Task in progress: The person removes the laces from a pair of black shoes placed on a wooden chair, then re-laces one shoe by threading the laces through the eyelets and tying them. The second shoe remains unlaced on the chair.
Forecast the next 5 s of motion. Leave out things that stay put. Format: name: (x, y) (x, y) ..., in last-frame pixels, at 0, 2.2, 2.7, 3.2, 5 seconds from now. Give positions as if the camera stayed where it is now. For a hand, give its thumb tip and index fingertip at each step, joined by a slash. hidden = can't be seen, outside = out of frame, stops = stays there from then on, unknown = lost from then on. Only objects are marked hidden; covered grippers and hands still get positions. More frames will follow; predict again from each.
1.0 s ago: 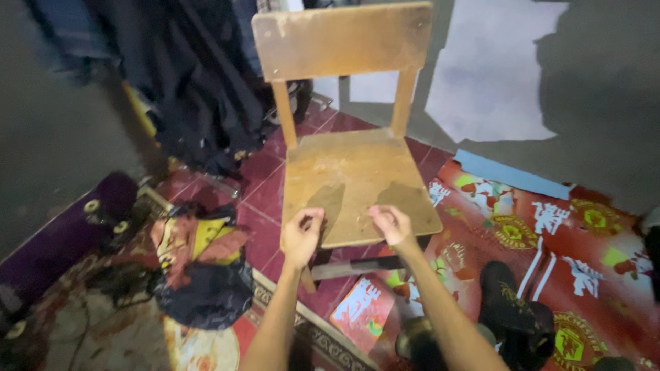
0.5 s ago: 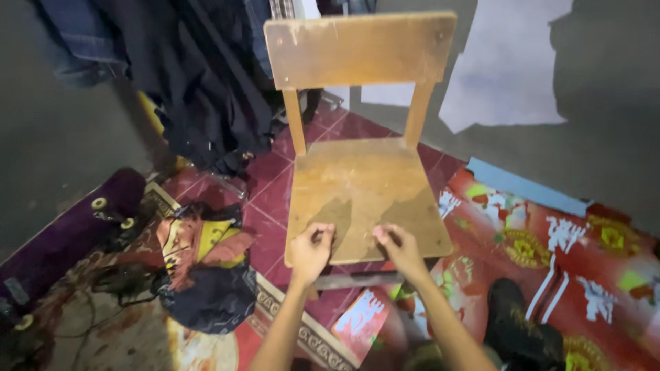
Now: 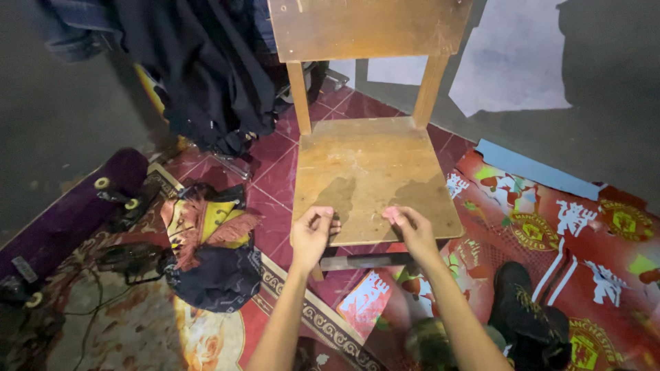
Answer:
left hand: (329, 211)/(334, 212) (339, 232)/(341, 229) (337, 233)/(338, 229) (343, 227)/(341, 225) (318, 210)/(302, 193)
right hand: (395, 213)/(389, 211) (518, 354)/(520, 356) unknown

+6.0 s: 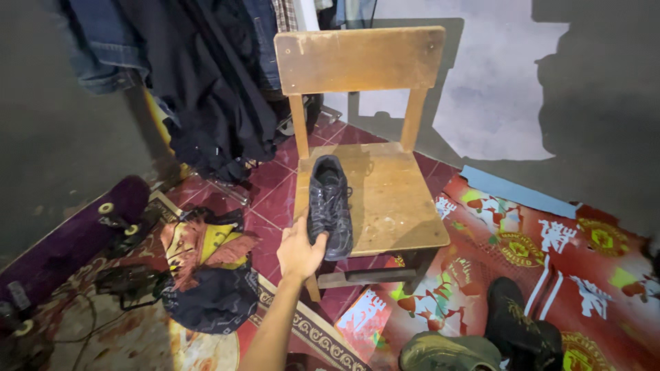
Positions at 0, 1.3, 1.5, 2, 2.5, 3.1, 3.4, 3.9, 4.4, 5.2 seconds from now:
black sneaker: (330, 206) (324, 206) (325, 208) (339, 223) (354, 222) (359, 221) (355, 224) (359, 221) (366, 218) (372, 208)
black sneaker: hidden (366, 200) (364, 201) (360, 192) (369, 188) (360, 185) (362, 186) (361, 183) (367, 182) (343, 176)
left hand: (326, 235)/(306, 208) (323, 232)/(303, 211) (325, 233)/(309, 211) (371, 253)/(333, 243) (302, 189)/(309, 170) (318, 199)/(315, 179) (303, 184)/(305, 169) (290, 201)/(296, 191) (309, 229)/(303, 207) (323, 192)/(315, 184)
right hand: (536, 350)/(544, 351) (353, 237)/(387, 204) (355, 240)/(381, 207) (391, 224)/(379, 199) (374, 256)/(393, 209) (402, 251)/(392, 201) (398, 252)/(407, 201) (408, 237)/(421, 209) (412, 237)/(425, 212) (366, 242)/(391, 217)

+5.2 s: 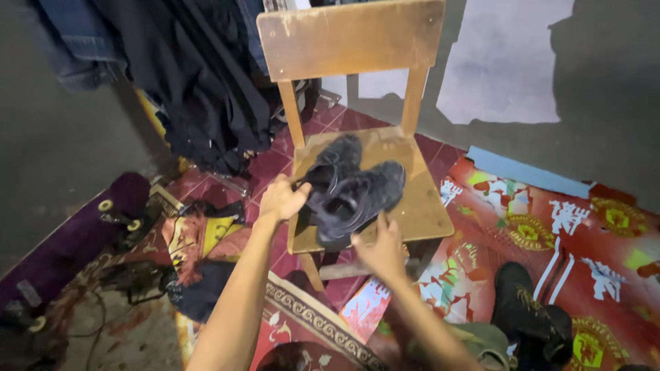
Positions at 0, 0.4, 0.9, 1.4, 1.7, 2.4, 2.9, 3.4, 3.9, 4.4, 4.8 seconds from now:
black sneaker: (361, 202) (363, 196) (358, 192) (350, 200) (345, 203) (303, 213) (301, 197) (313, 214) stops
black sneaker: (331, 169) (322, 190) (324, 194) (322, 194) (319, 189) (311, 192) (318, 201) (335, 177) (330, 184) (327, 183) (334, 177)
black shoelace: (332, 162) (332, 162) (332, 162) (332, 162) (332, 162) (332, 162) (332, 162) (332, 162) (311, 212) (269, 221) (293, 209)
left hand: (311, 187)/(303, 178) (322, 207)/(306, 206) (322, 210)/(303, 190) (311, 204)/(300, 188) (307, 209)/(301, 196) (322, 212)/(297, 195) (356, 239)/(332, 230) (346, 234)/(342, 222) (294, 211)/(326, 196) (297, 214)/(321, 196) (295, 206)/(320, 195)
right hand: (357, 236)/(383, 210) (388, 203)/(382, 190) (369, 231)/(384, 189) (367, 226)/(382, 186) (361, 223)/(377, 193) (353, 224)/(362, 201) (358, 203)/(364, 182) (361, 201)/(362, 185) (345, 220)/(347, 213) (331, 238)/(336, 226) (315, 224)/(321, 220)

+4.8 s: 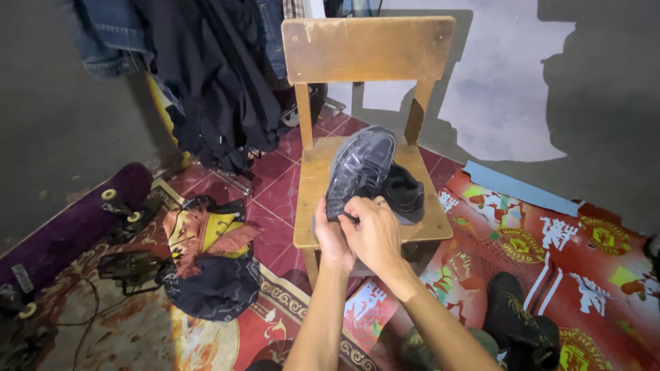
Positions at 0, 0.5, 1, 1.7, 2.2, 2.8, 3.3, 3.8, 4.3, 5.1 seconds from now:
black sneaker: (359, 173) (345, 168) (351, 165) (326, 168) (328, 169) (331, 171) (325, 169) stops
black shoelace: (365, 185) (350, 187) (330, 196) (328, 188) (335, 210) (338, 200) (334, 202) (346, 203) (341, 204) (328, 217)
left hand: (319, 199)/(343, 189) (314, 197)/(334, 183) (319, 197)/(342, 190) (299, 196)/(315, 177) (300, 198)/(320, 183) (302, 200)/(323, 184) (296, 200)/(317, 184) stops
right hand: (343, 216)/(349, 212) (347, 209)/(347, 208) (329, 201)/(328, 201) (372, 230)/(365, 232) (353, 206)/(355, 201) (358, 196)/(357, 199) (351, 216)/(354, 211) (382, 193)/(381, 190) (356, 211)/(358, 210) (368, 307)/(368, 300)

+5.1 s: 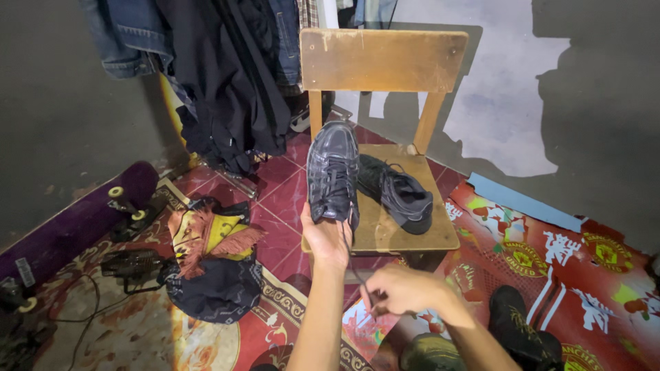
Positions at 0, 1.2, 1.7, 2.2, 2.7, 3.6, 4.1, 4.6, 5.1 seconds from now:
black sneaker: (333, 174) (333, 165) (334, 166) (338, 164) (343, 173) (346, 159) (366, 171) (368, 163) (368, 162)
black shoelace: (343, 222) (335, 178) (334, 181) (335, 181) (349, 181) (344, 176) (376, 170) (368, 179) (369, 177)
left hand: (304, 204)/(322, 187) (308, 205)/(327, 189) (309, 205)/(327, 190) (312, 203)/(331, 189) (314, 201)/(334, 185) (318, 197)/(337, 186) (337, 194)/(358, 179) (340, 197)/(360, 183) (340, 197)/(360, 185)
right hand: (375, 312)/(376, 305) (333, 197)/(334, 194) (348, 190)/(337, 179) (335, 193)/(333, 191) (374, 163)/(374, 156) (344, 190)/(344, 189) (383, 161)/(386, 157) (365, 190)/(360, 179) (364, 184)/(365, 184)

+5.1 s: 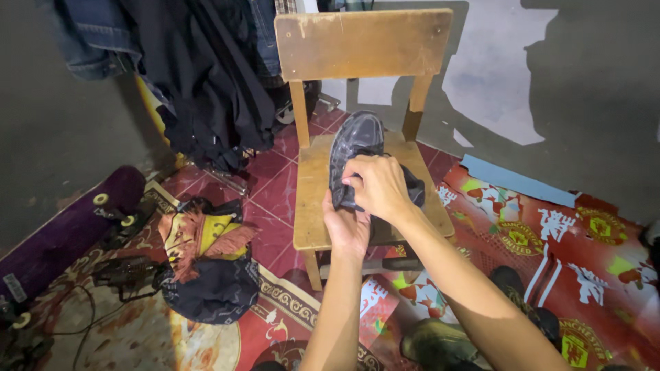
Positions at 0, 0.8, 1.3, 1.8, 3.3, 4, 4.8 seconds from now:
black sneaker: (354, 155) (349, 164) (341, 163) (347, 155) (344, 166) (340, 169) (338, 168)
black shoelace: (353, 171) (357, 172) (350, 182) (354, 176) (362, 192) (382, 203) (388, 205)
left hand: (327, 192)/(347, 179) (320, 197)/(340, 178) (314, 200)/(337, 180) (323, 187)/(343, 172) (329, 188)/(346, 179) (326, 193)/(346, 184) (324, 191)/(341, 185)
right hand: (348, 179)/(349, 179) (406, 166)/(405, 162) (366, 204)/(366, 186) (369, 194)/(370, 186) (371, 192)/(376, 188) (363, 201)/(366, 197) (376, 197)/(381, 183)

